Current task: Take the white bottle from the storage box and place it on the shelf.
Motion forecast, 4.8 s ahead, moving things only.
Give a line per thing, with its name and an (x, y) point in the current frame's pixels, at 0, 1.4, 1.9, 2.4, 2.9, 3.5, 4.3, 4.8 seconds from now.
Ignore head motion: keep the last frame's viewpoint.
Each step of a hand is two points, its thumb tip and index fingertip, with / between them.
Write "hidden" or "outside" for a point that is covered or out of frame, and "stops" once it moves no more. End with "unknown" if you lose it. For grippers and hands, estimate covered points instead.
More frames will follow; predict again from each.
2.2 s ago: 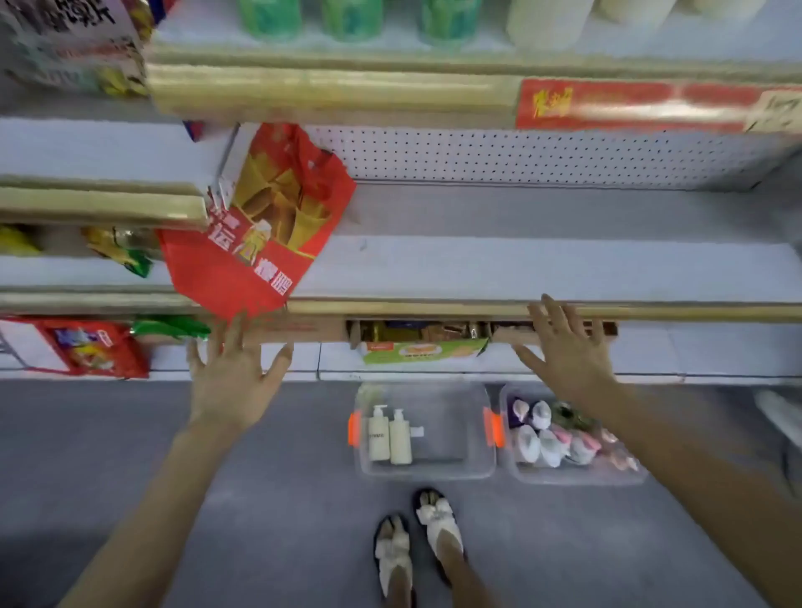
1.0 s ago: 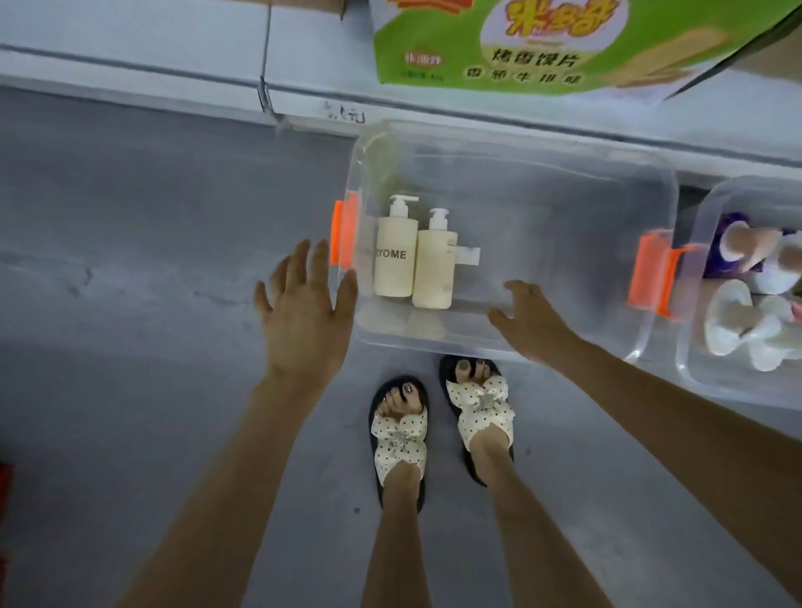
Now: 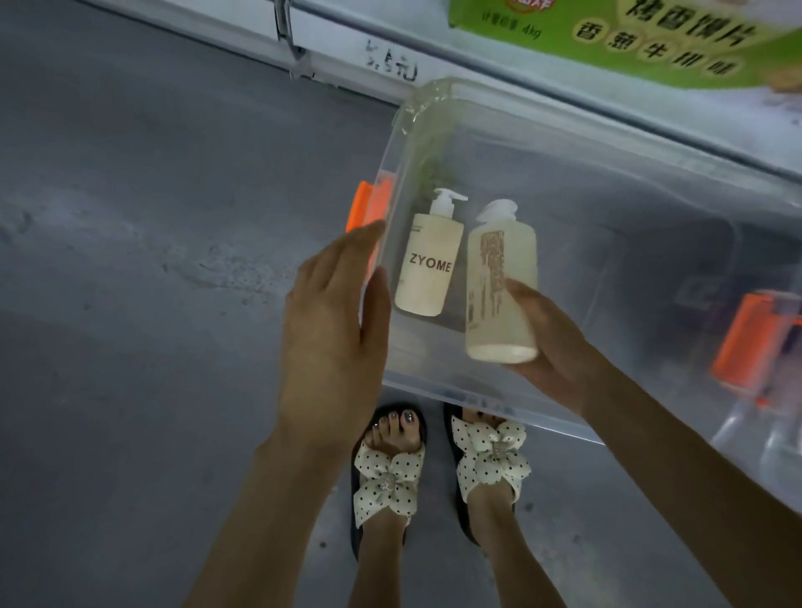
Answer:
cream ZYOME pump bottle: (429, 262) (425, 262) (450, 246) hidden hidden hidden hidden hidden
right hand: (493, 277)/(484, 290) (406, 238)/(456, 237) unknown

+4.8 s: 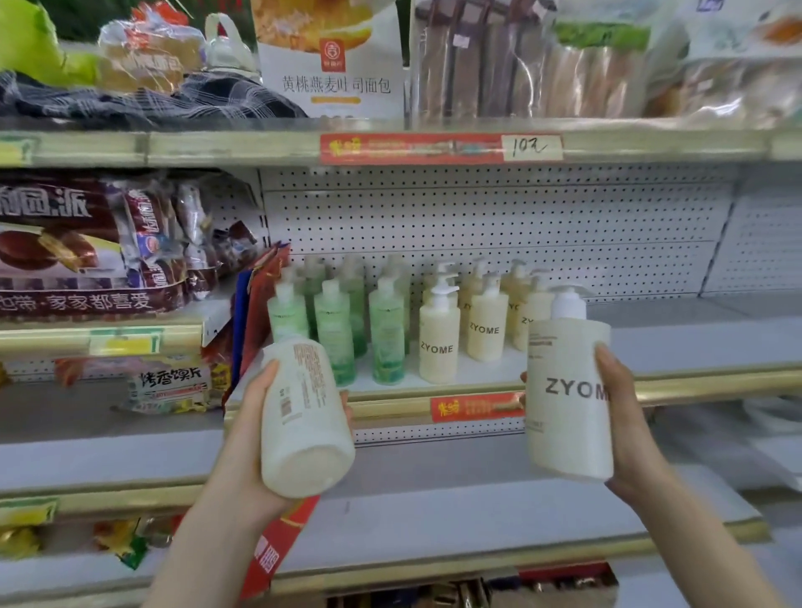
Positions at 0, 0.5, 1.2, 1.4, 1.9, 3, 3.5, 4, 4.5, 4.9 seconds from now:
cream ZYOME pump bottle: (305, 416) (383, 365) (382, 356) (407, 361) (464, 349) (569, 341) (548, 334) stops
cream ZYOME pump bottle: (569, 395) (521, 344) (494, 334) stops
left hand: (271, 360)/(315, 362) (377, 323)/(395, 331) (377, 318)/(389, 329) (413, 332)/(414, 341) (497, 380)/(445, 322) (471, 396)/(426, 351) (419, 400)/(388, 361) (400, 405)/(371, 365) (334, 385)/(307, 352) (400, 434)/(374, 394)
right hand: (596, 358)/(531, 363) (500, 339)/(527, 319) (479, 346)/(497, 315) (481, 359)/(498, 325) (502, 327)/(474, 339) (551, 332)/(571, 310) (538, 326)/(552, 309) (547, 361)/(557, 323) (596, 396)/(611, 360) (666, 477)/(678, 430)

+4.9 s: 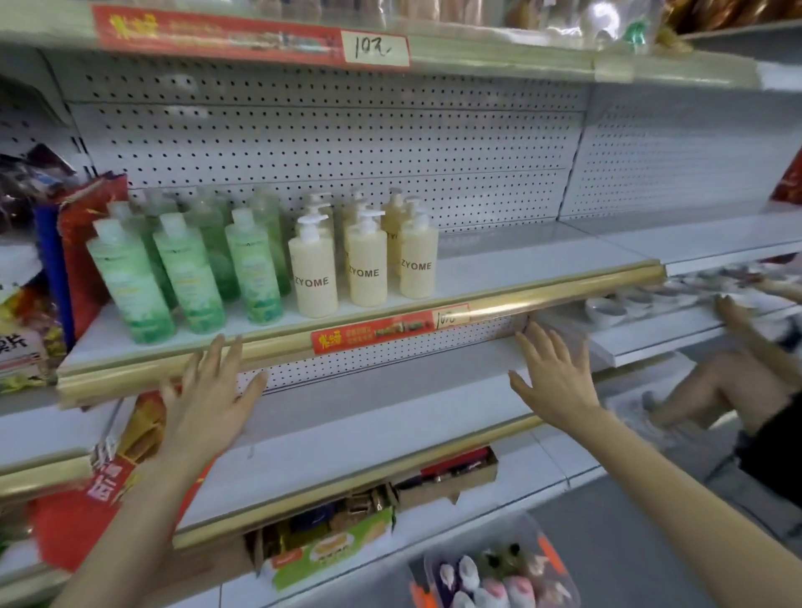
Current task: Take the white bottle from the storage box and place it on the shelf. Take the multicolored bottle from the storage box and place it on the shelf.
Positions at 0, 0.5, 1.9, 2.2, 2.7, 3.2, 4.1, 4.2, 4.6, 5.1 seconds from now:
white and gold Olay bottle with pink flower: (486, 599) (486, 599) (486, 599) (486, 599) (486, 601) (482, 565) (438, 599) (433, 605) outside outside
white and gold Olay bottle with green leaf: (462, 600) (462, 600) (462, 600) (462, 600) (462, 600) (462, 600) (462, 600) (462, 600) (462, 600) outside
left hand: (267, 369)/(239, 334) (350, 407)/(318, 386) outside/(414, 604) outside outside outside/(463, 574) (433, 593)/(429, 587) (422, 598)/(422, 592) (408, 598)/(415, 597) outside
right hand: (508, 367)/(520, 328) (527, 380)/(523, 351) outside/(501, 594) outside/(487, 591) (483, 596)/(493, 589) (488, 552)/(502, 559) (474, 577)/(475, 584) (481, 595)/(475, 589) (482, 607)/(452, 597) outside

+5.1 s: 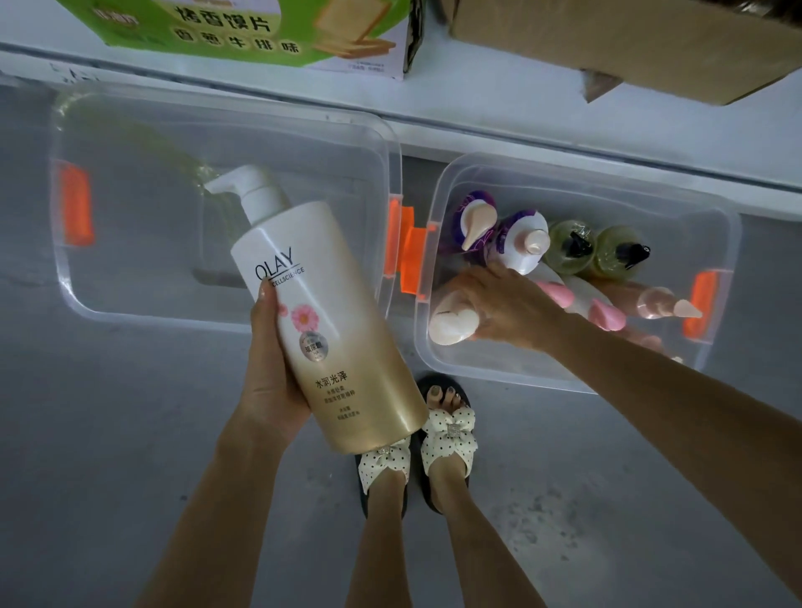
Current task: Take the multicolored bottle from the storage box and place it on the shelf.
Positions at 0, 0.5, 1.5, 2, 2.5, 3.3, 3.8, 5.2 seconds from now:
white and gold Olay bottle with pink flower: (328, 328) (331, 311) hidden hidden hidden hidden hidden hidden
left hand: (282, 286)/(342, 283) (282, 249)/(337, 278) unknown
right hand: (476, 347)/(457, 299) (478, 336)/(477, 282) unknown

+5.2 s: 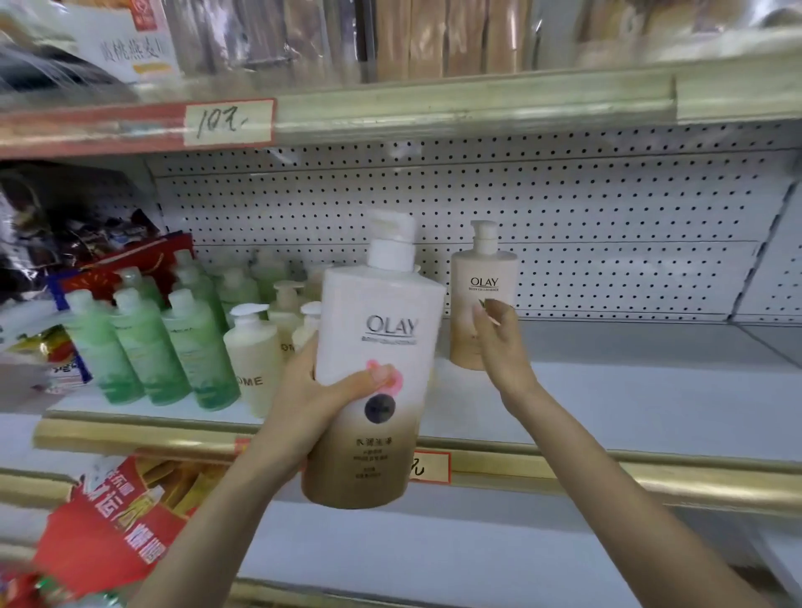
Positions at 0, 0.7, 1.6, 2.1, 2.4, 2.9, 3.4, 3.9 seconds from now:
white and gold Olay bottle with pink flower: (372, 385) (443, 478) (482, 358) (481, 351) (472, 342) (474, 341) (467, 347) (467, 347)
left hand: (386, 380)/(376, 343) (486, 483)/(462, 401) (303, 439)/(297, 362) (292, 430)/(281, 367) (290, 428)/(280, 371) (252, 451)/(247, 386) (234, 510)/(224, 451) outside/(237, 575)
right hand: (474, 306)/(475, 308) (465, 406)/(493, 355) (471, 308)/(510, 289) (457, 401)/(495, 346) (451, 391)/(488, 336) (478, 389)/(494, 360) (486, 550)/(521, 457) outside

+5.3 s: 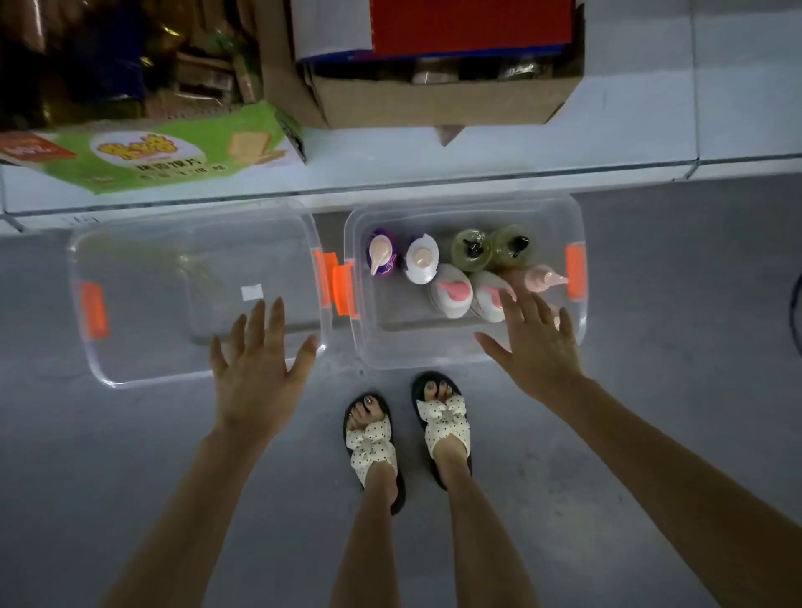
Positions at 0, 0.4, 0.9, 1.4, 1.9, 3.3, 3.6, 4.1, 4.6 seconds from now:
white Dove bottle with pink pump: (451, 291) (451, 291) (444, 303) (427, 317) (394, 289) (359, 313) (352, 322) (318, 300) (198, 311)
white Dove bottle with pink pump: (491, 296) (491, 296) (491, 296) (491, 296) (491, 296) (485, 294) (484, 293) (454, 304) (426, 259)
left hand: (316, 341)/(274, 302) (334, 346)/(300, 315) (342, 349)/(317, 315) (393, 298)/(359, 253) (405, 289)/(407, 268) (346, 316)/(361, 305) (337, 307)/(357, 314) (290, 293)/(319, 284) (133, 274)/(159, 303)
right hand: (479, 334)/(503, 288) (442, 304)/(461, 281) (457, 299)/(465, 287) (466, 301)/(472, 293) (465, 223)/(464, 226) (476, 304)/(511, 284) (476, 296)/(510, 283) (468, 303)/(497, 300) (515, 174)/(441, 194)

